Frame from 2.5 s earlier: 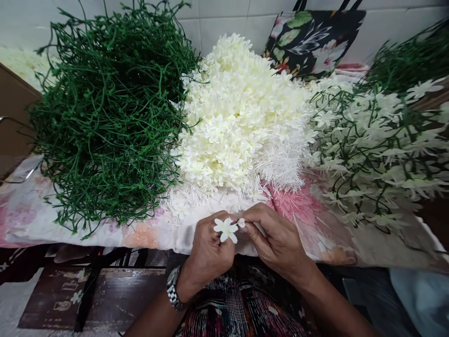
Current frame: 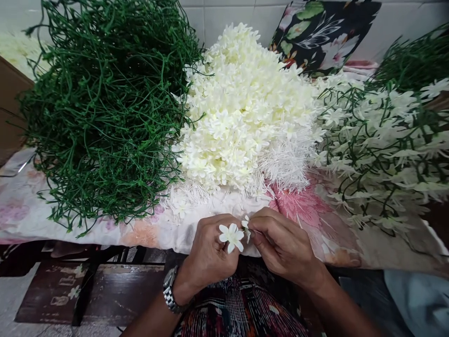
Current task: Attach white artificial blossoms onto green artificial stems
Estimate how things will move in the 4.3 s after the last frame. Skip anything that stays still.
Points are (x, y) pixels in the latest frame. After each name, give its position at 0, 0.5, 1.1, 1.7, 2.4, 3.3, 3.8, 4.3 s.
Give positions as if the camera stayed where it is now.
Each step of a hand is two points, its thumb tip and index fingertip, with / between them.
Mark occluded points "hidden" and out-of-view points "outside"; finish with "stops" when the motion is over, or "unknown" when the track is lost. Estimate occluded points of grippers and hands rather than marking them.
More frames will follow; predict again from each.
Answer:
green stem with white blossom: (232, 237) (232, 235) (220, 242) (221, 233) hidden hidden hidden hidden
left hand: (236, 235)/(232, 250) (234, 235)/(232, 248) (235, 231)/(240, 245) (234, 226)/(234, 243) (213, 213)/(222, 202) (175, 210)/(192, 209) (128, 198)/(139, 185) (180, 232)/(196, 227)
right hand: (256, 230)/(247, 235) (254, 230)/(247, 236) (256, 234)/(251, 234) (252, 224)/(248, 231) outside (208, 199)/(205, 211) (251, 218)/(250, 224) (255, 216)/(254, 219)

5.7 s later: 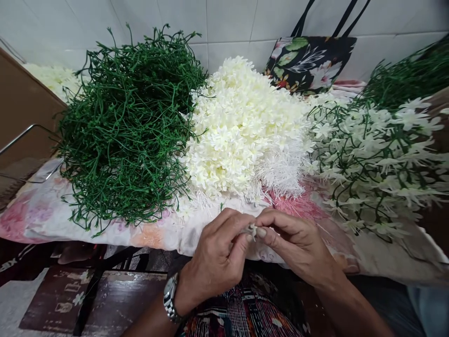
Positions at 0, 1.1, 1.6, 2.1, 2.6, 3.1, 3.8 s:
green branched artificial stem: (222, 207) (222, 207) (222, 207) (222, 207) (222, 207) (222, 207) (230, 217)
white artificial blossom: (253, 230) (222, 216) (230, 224) (234, 225) (239, 239) (248, 248) (260, 231)
left hand: (244, 233)/(257, 226) (217, 216)/(217, 221) (224, 220)/(227, 226) (227, 230)/(236, 237) (236, 236)/(238, 245) (240, 239)/(247, 244) (224, 218)/(231, 225)
right hand: (255, 228)/(252, 234) (255, 211)/(250, 217) (242, 220)/(241, 230) (244, 223)/(241, 233) (246, 243)/(240, 245) (254, 244)/(248, 243) (264, 228)/(264, 235)

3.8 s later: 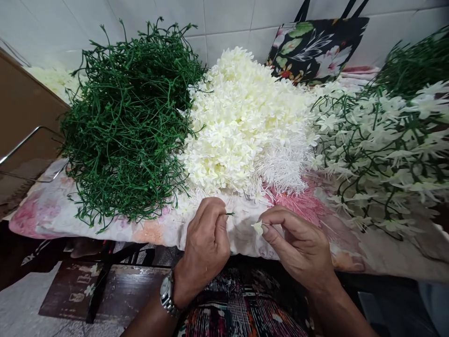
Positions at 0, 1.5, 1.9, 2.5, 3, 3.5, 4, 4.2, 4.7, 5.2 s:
green branched artificial stem: (227, 214) (239, 239) (237, 236) (235, 232) (237, 233) (237, 234) (234, 231) (232, 230) (231, 229) (233, 232)
white artificial blossom: (258, 228) (245, 237) (242, 233) (238, 230) (243, 231) (242, 231) (238, 228) stops
left hand: (221, 215)/(228, 222) (238, 239)/(249, 252) (233, 233)/(239, 240) (231, 231)/(240, 241) (235, 235)/(243, 238) (233, 232)/(240, 240) (230, 231)/(237, 239) (229, 231)/(235, 241) (230, 229)/(236, 237) (232, 230)/(237, 241)
right hand: (262, 225)/(262, 232) (252, 239)/(246, 246) (254, 233)/(244, 241) (250, 231)/(241, 242) (245, 232)/(243, 235) (248, 233)/(244, 238) (245, 230)/(240, 236) (244, 230)/(237, 235) (241, 230)/(237, 227) (244, 229)/(241, 234)

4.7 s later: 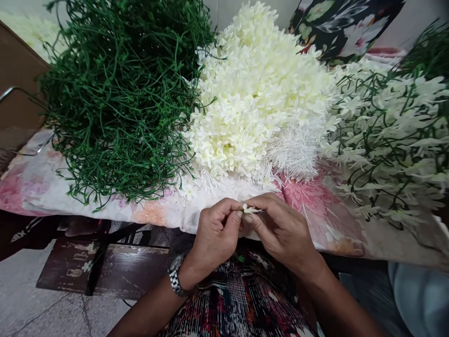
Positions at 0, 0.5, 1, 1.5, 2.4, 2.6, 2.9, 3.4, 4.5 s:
green branched artificial stem: (239, 212) (241, 215) (233, 219) (212, 211) (214, 190) (219, 199) (233, 208) (236, 214) (229, 223)
white artificial blossom: (248, 210) (248, 211) (240, 211) (210, 195) (203, 184) (205, 192) (216, 207) (218, 216) (211, 211)
white artificial blossom: hidden hidden hidden hidden (230, 170) (237, 182) (252, 195) (251, 200) (245, 203)
left hand: (238, 212)/(244, 220) (240, 213)/(244, 224) (235, 211)/(235, 216) (225, 202)/(216, 199) (226, 174)/(228, 174) (242, 184)/(233, 184) (249, 196)/(246, 194) (248, 202)/(249, 197) (249, 204)/(242, 204)
right hand: (250, 213)/(246, 210) (255, 213)/(252, 217) (255, 208)/(248, 206) (246, 187)/(242, 197) (268, 179)/(262, 184) (276, 184)/(273, 186) (263, 194)/(261, 197) (262, 204)/(262, 205) (254, 210)/(250, 210)

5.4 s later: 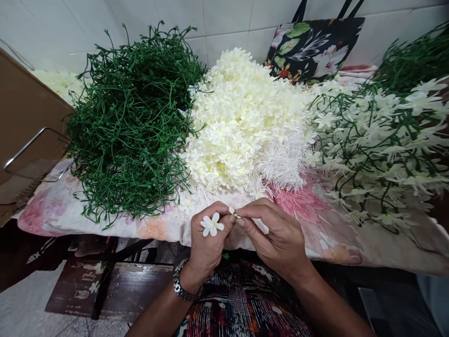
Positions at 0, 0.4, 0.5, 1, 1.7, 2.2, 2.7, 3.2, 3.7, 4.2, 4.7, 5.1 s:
green branched artificial stem: (224, 230) (219, 236) (224, 237) (239, 234) (232, 228) (232, 220) (234, 217) (231, 213) (232, 213) (235, 216) (233, 218) (231, 220)
white artificial blossom: (212, 224) (204, 200) (205, 199) (218, 215) (211, 221) (215, 217) (218, 215) (216, 211) (216, 208) (222, 213) stops
white artificial blossom: (234, 213) (223, 255) (219, 254) (238, 248) (241, 224) (237, 216) (238, 212) (234, 208) (238, 211) (239, 213) (236, 215) (235, 216)
left hand: (238, 215)/(233, 220) (221, 196)/(221, 193) (221, 195)/(220, 192) (245, 233)/(236, 234) (236, 228)/(236, 232) (232, 220)/(235, 225) (233, 218)/(236, 222) (233, 213)/(233, 220) (232, 214)/(230, 226) (238, 218)/(234, 231) (237, 220)/(231, 234) (234, 219)/(229, 233)
right hand: (241, 217)/(236, 216) (237, 250)/(229, 257) (232, 251)/(222, 257) (246, 243)/(242, 250) (249, 223)/(246, 228) (246, 219)/(243, 223) (244, 214)/(242, 219) (240, 210)/(237, 214) (245, 214)/(241, 213) (245, 212)/(243, 218) (242, 214)/(239, 221) (242, 216)/(237, 222)

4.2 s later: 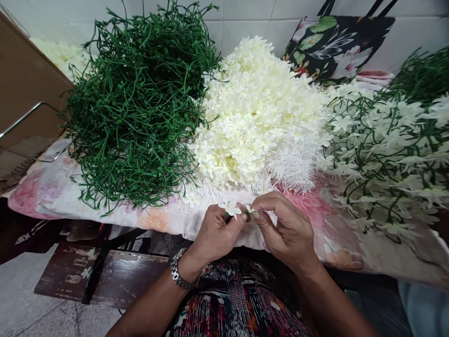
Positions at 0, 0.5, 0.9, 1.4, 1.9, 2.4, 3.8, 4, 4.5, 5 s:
green branched artificial stem: (243, 213) (242, 215) (240, 216) (241, 216) (236, 215) (233, 217) (243, 213) (407, 159) hidden hidden
white artificial blossom: (230, 209) (230, 212) (232, 211) (226, 212) (224, 214) (219, 213) hidden hidden hidden hidden
white artificial blossom: (250, 210) (246, 212) (245, 212) (248, 214) (244, 213) (247, 214) (264, 208) (436, 139) hidden hidden
left hand: (247, 215)/(242, 228) (246, 217)/(239, 231) (243, 216)/(237, 229) (248, 215)/(246, 228) (244, 214)/(241, 227) (242, 216)/(240, 223) (253, 219)/(252, 211) (251, 221)/(249, 197) (262, 208)/(271, 207) unknown
right hand: (256, 210)/(254, 216) (252, 211)/(250, 218) (252, 214)/(247, 219) (252, 216)/(249, 220) (250, 217)/(244, 220) (255, 223)/(254, 206) (273, 208)/(272, 213) (421, 154)/(429, 147) (316, 200)/(309, 185) (169, 253)/(171, 246)

